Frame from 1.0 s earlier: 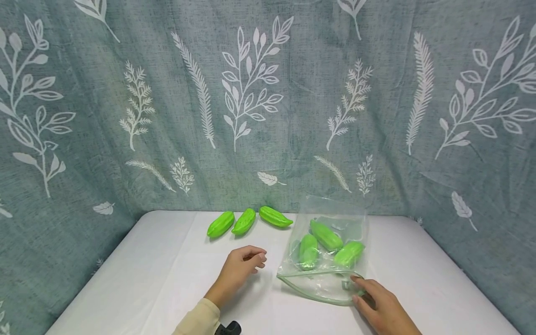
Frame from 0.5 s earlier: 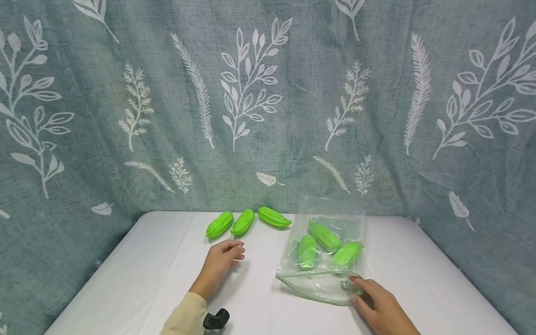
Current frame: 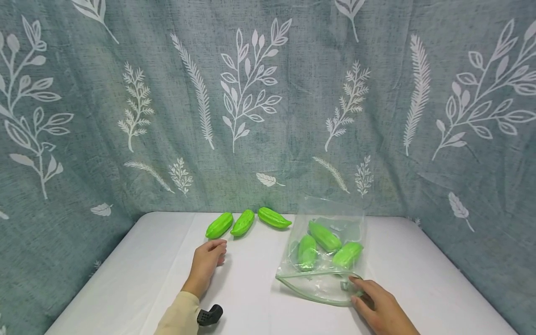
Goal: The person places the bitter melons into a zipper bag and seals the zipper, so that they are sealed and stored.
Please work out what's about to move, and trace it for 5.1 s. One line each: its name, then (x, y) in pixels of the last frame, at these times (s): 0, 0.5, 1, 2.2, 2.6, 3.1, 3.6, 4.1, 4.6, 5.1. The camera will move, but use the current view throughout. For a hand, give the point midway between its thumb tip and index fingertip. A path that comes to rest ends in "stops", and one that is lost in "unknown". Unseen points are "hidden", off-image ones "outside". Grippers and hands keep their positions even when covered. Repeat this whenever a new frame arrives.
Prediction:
left hand: (233, 240) (220, 238) (215, 233) (220, 225) (222, 225) (223, 225) (222, 226) (219, 225) stops

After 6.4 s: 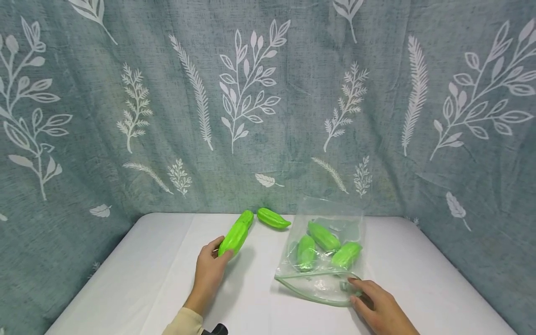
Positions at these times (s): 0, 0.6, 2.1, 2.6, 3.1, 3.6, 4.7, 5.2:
green bitter melon: (234, 239) (240, 249) (268, 263) (281, 274) (289, 282) (295, 290) (298, 298) (296, 296)
left hand: (236, 240) (243, 250) (270, 263) (281, 271) (288, 281) (292, 289) (296, 298) (299, 298)

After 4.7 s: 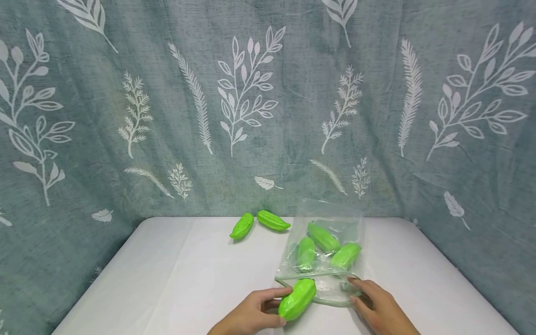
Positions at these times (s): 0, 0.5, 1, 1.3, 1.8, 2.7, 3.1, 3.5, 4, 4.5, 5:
green bitter melon: (297, 299) (295, 297) (295, 294) (295, 293) (299, 292) (316, 301) (315, 296) (317, 290) (318, 287) stops
left hand: (295, 298) (298, 298) (300, 299) (300, 299) (308, 301) (313, 307) (322, 316) (325, 311) (327, 307) (330, 318) (337, 326)

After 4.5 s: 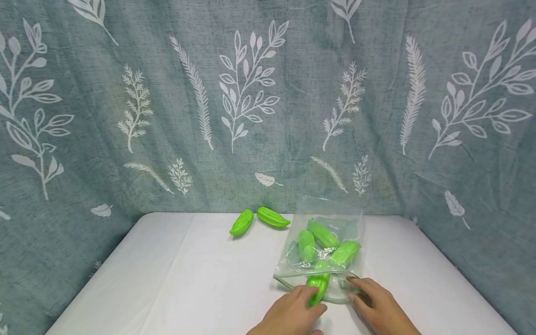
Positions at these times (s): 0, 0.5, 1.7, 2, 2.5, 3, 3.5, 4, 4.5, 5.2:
green bitter melon: (317, 284) (319, 283) (321, 265) (321, 265) (322, 263) (324, 262) (324, 261) (323, 257) stops
left hand: (329, 315) (336, 323) (335, 306) (338, 310) (337, 311) (337, 311) (339, 312) (339, 308) (343, 301) (326, 290)
right hand: (349, 283) (349, 283) (351, 280) (352, 280) (355, 279) (358, 277) stops

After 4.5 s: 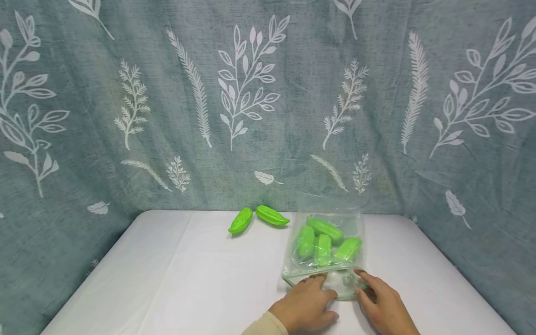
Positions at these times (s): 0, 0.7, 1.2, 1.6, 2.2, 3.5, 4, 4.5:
left hand: (342, 301) (326, 291) (290, 268) (268, 247) (244, 233) (237, 226) (240, 222) (245, 220)

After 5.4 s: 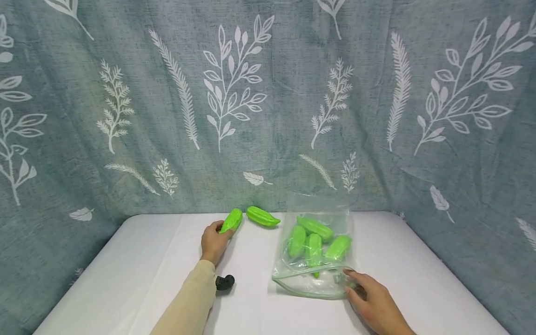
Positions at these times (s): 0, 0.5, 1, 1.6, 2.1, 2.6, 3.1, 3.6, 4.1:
green bitter melon: (231, 221) (232, 222) (229, 220) (228, 226) (233, 228) (235, 235) (241, 240) (252, 250) (261, 255)
left hand: (236, 223) (235, 222) (232, 220) (230, 224) (234, 226) (239, 230) (244, 237) (255, 247) (263, 251)

